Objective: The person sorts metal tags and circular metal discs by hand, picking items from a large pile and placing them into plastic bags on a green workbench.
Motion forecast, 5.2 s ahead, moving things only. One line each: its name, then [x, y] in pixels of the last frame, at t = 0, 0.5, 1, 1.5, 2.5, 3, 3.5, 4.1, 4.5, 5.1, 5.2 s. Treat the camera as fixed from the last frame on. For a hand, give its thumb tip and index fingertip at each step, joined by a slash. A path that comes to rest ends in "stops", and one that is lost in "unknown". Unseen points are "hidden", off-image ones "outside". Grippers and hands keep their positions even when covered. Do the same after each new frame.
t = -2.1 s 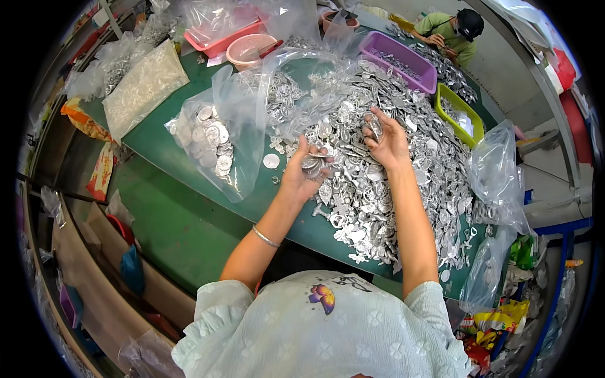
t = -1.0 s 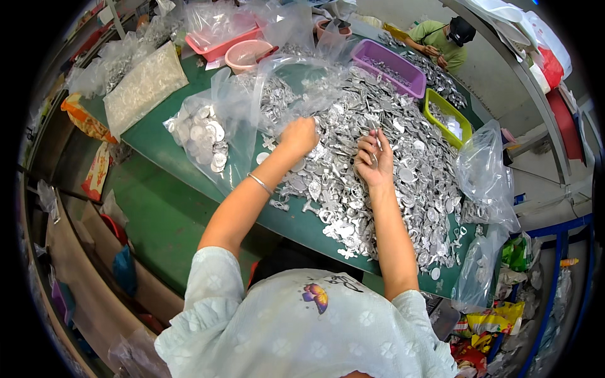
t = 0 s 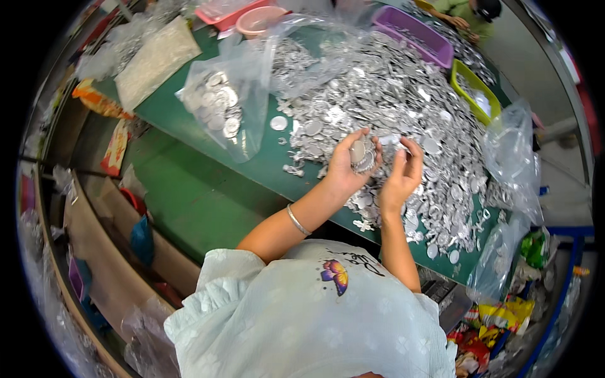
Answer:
first stack of round metal discs: [362, 154] [212, 92] hidden hidden hidden hidden hidden hidden hidden hidden hidden
second stack of round metal discs: hidden hidden hidden hidden hidden hidden [378, 146] [384, 181] [385, 205] [374, 228] [372, 232]
left hand: [359, 131]/[367, 131] [196, 87]/[195, 81] [361, 145]/[376, 129] [337, 141]/[349, 126] [359, 104]/[367, 101] [388, 144]/[379, 129] [386, 131]/[396, 133] [394, 169]/[398, 162] [383, 210]/[392, 198] [385, 212]/[390, 220] [387, 217]/[392, 219]
right hand: [399, 150]/[403, 141] [374, 167]/[369, 162] [376, 154]/[390, 133] [416, 137]/[418, 141] [413, 143]/[423, 141] [399, 140]/[412, 144] [435, 147]/[434, 143] [453, 198]/[455, 197] [410, 210]/[420, 201] [406, 202]/[415, 191] [401, 200]/[411, 188]

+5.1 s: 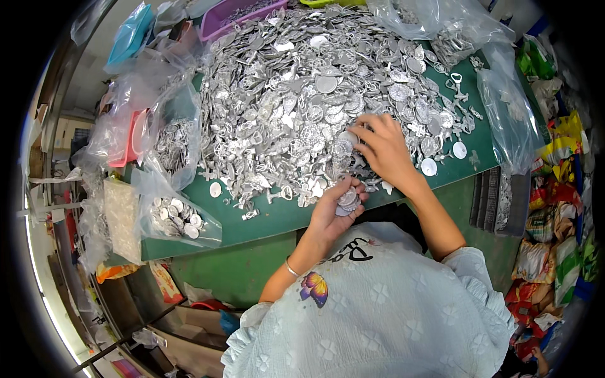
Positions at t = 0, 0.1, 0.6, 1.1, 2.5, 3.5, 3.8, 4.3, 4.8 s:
second stack of round metal discs: [347, 201] [350, 204] [341, 206] [354, 200] hidden [409, 130] [407, 128] [370, 87] hidden
left hand: [343, 179]/[356, 180] [351, 181]/[360, 176] [347, 184]/[356, 176] [350, 173]/[362, 180] [414, 115]/[427, 102] [419, 125]/[423, 117] [403, 101]/[415, 110] [383, 91]/[385, 73] [384, 91]/[374, 81]
right hand: [357, 150]/[354, 135] [354, 152]/[349, 135] [382, 128]/[381, 122] [383, 147]/[384, 133] [415, 126]/[427, 111] [449, 112]/[455, 116] [468, 111]/[459, 107] [403, 96]/[413, 95] [407, 92]/[411, 90]

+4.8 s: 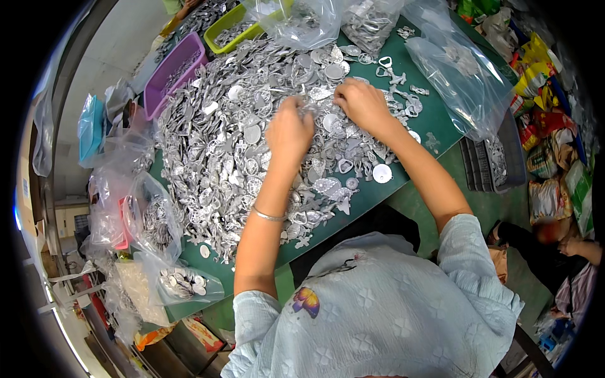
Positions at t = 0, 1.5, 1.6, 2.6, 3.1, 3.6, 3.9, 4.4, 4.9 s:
grey round metal disc: [251, 135] [251, 135] [251, 135] [251, 135] [251, 135] [251, 135] [251, 135] [308, 101] hidden
left hand: [311, 113]/[299, 107] [254, 179]/[264, 171] [246, 192]/[254, 184] [265, 196]/[254, 181] [267, 198]/[266, 184] [263, 177]/[259, 164] [284, 160]/[276, 146] [234, 150]/[234, 145] [298, 147]/[282, 134]
right hand: [337, 102]/[341, 97] [249, 197]/[245, 189] [243, 205]/[238, 198] [310, 161]/[302, 148] [297, 135]/[288, 129] [306, 113]/[301, 104] [288, 122]/[287, 106] [318, 93]/[312, 91] [304, 128]/[303, 114]

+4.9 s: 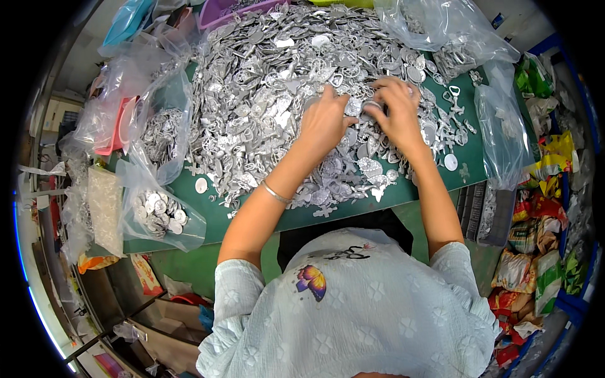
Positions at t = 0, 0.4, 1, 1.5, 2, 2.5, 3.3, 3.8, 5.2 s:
third stack of round metal discs: hidden [322, 136] [323, 176] [337, 174] hidden hidden [323, 177] [310, 157] [357, 179]
left hand: [356, 120]/[346, 101] [336, 117]/[342, 113] [330, 155]/[338, 147] [329, 144]/[346, 143] [316, 114]/[310, 102] [312, 107]/[303, 105] [320, 166]/[334, 143] [302, 139]/[318, 129] [353, 173]/[357, 150]
right hand: [373, 107]/[379, 94] [385, 108]/[381, 105] [352, 112]/[355, 104] [336, 160]/[331, 146] [344, 115]/[352, 111] [385, 132]/[383, 120] [383, 117]/[383, 117] [394, 128]/[388, 126] [389, 154]/[382, 147]

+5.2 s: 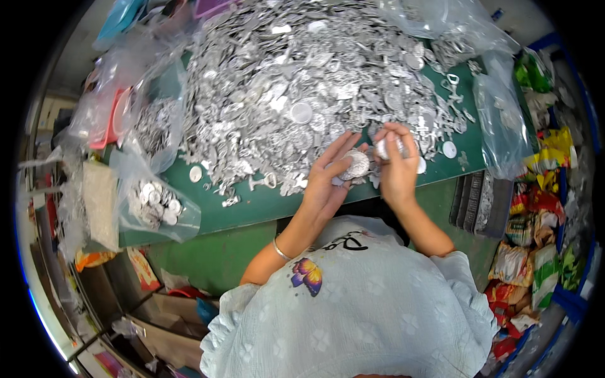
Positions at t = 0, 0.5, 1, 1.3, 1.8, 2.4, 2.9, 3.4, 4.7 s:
third stack of round metal discs: [354, 164] [352, 165] [352, 168] [361, 171] [349, 148] [360, 146] [370, 134] [371, 127] [376, 116]
left hand: [350, 158]/[352, 135] [342, 141]/[361, 134] [348, 150]/[365, 147] [363, 142]/[376, 150] [354, 124]/[368, 123] [369, 121]/[374, 125] [376, 109]/[382, 105] [382, 114]/[378, 101] [379, 94]/[383, 94]
right hand: [386, 138]/[379, 132] [382, 150]/[382, 135] [391, 121]/[394, 111] [383, 101]/[395, 81] [411, 72]/[415, 65] [393, 65]/[396, 59] [400, 82]/[394, 82] [392, 48]/[396, 40] [407, 108]/[408, 94]

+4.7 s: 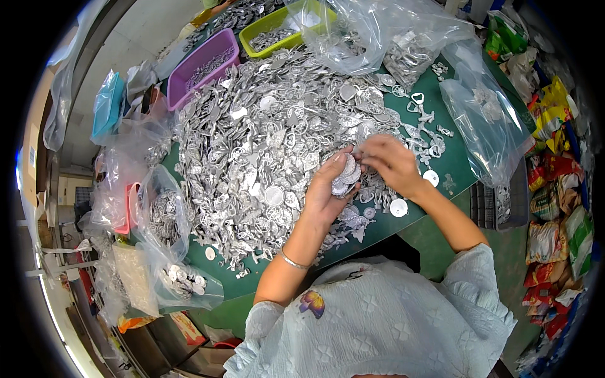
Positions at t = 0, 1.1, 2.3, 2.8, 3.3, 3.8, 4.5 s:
third stack of round metal discs: [345, 175] [336, 197] hidden hidden hidden hidden hidden
left hand: [340, 155]/[348, 148] [333, 198]/[332, 184] [257, 238]/[251, 227] [248, 187]/[240, 175] [283, 211]/[276, 199] [265, 222]/[263, 211] [254, 206]/[249, 201]
right hand: [371, 159]/[366, 147] [347, 202]/[349, 188] [285, 198]/[278, 178] [327, 191]/[324, 181] [293, 179]/[295, 167] [285, 195]/[280, 180] [294, 200]/[284, 197]

